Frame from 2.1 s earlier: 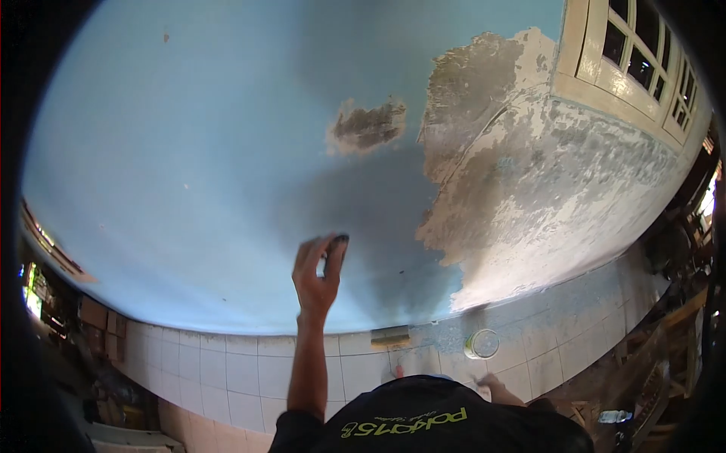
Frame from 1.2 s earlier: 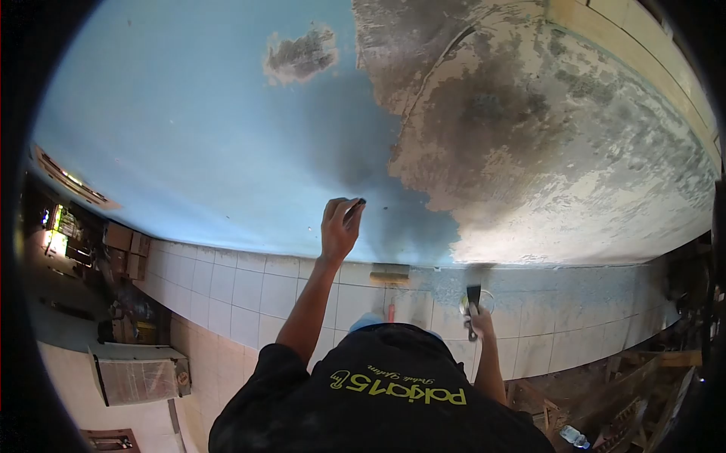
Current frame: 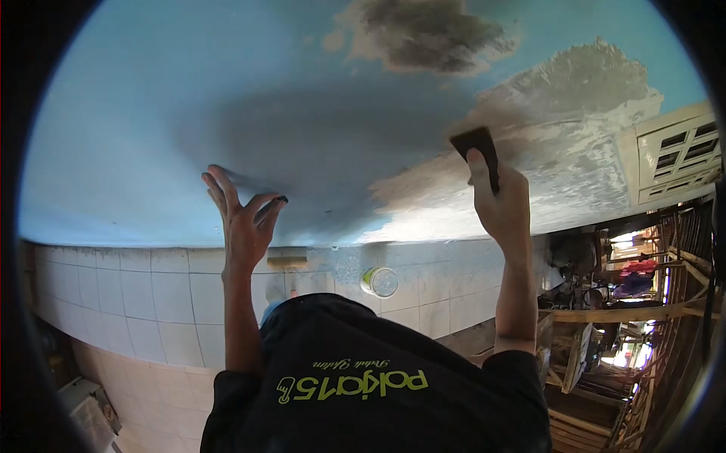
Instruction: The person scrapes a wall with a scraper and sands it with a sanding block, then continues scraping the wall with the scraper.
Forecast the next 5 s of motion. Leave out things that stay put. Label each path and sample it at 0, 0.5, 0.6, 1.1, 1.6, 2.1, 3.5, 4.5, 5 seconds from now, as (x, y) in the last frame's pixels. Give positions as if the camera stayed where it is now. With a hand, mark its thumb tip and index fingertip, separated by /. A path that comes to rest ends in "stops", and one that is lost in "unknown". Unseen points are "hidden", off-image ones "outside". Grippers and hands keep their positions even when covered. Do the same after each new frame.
metal paint scraper: (480, 151) (470, 141) (468, 142) (430, 166) (396, 219) (498, 145) (489, 142) (506, 141) (499, 133)
small dark sanding block: (276, 204) (283, 212) (279, 215) (264, 220) (263, 220) (263, 218) (268, 217) stops
left hand: (281, 204)/(275, 196) (286, 211)/(282, 202) (284, 216)/(280, 208) (267, 220)/(263, 213) stops
right hand: (467, 154)/(471, 176) (456, 141)/(461, 170) (456, 143)/(459, 171) (425, 178)/(416, 195) (409, 230)/(407, 229) (493, 155)/(479, 169) (474, 145)/(478, 162) (485, 138)/(493, 161) (479, 138)/(494, 159)

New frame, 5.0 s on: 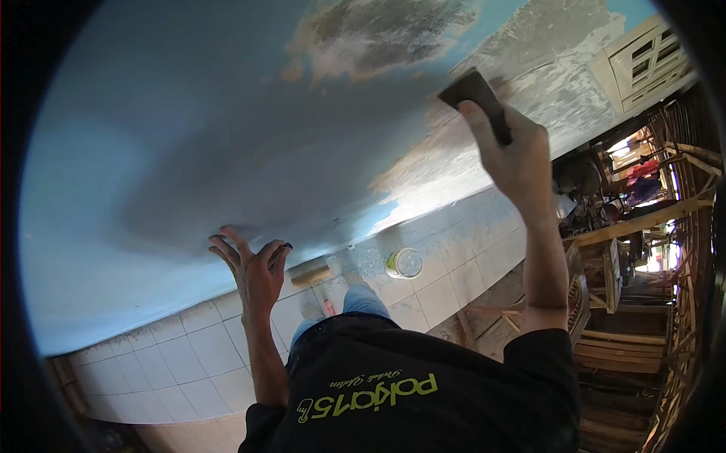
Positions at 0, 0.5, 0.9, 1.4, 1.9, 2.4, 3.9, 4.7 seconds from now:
metal paint scraper: (479, 99) (485, 91) (491, 91) (486, 84) (509, 84) (492, 79) (474, 93) (479, 89)
right hand: (462, 111)/(480, 124) (468, 102)/(498, 124) (474, 104)/(498, 123) (464, 96)/(495, 119) (487, 92)/(509, 115) (473, 92)/(498, 114) (459, 105)/(486, 123) (463, 99)/(494, 123)

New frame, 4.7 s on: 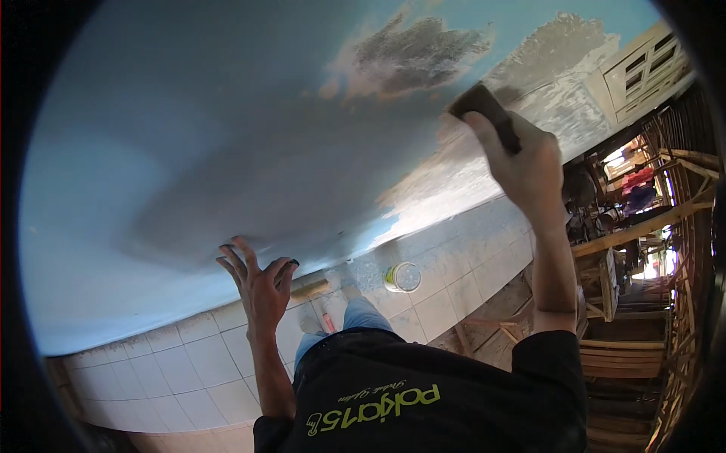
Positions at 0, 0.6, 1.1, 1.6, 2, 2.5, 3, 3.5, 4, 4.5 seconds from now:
metal paint scraper: (484, 110) (473, 119) (484, 124) (471, 121) (483, 116) (479, 119) (472, 111) (468, 110) (492, 112) (421, 234)
small dark sanding block: (290, 264) (292, 263) (291, 265) (291, 263) (289, 265) (290, 264) (291, 266) (293, 266) (291, 267) (287, 280)
left hand: (293, 266)/(284, 262) (293, 264)/(284, 260) (291, 266)/(284, 261) (292, 265)/(284, 260) (292, 266)/(283, 262) (292, 265)/(283, 262) (293, 268)/(284, 264) (297, 267)/(286, 263) (294, 269)/(284, 266) (290, 286)/(282, 279)
right hand: (470, 120)/(496, 142) (453, 128)/(479, 145) (466, 134)/(490, 152) (459, 132)/(483, 150) (462, 126)/(490, 148) (458, 131)/(481, 151) (462, 125)/(481, 140) (455, 128)/(476, 142) (472, 121)/(489, 145) (421, 242)/(425, 244)

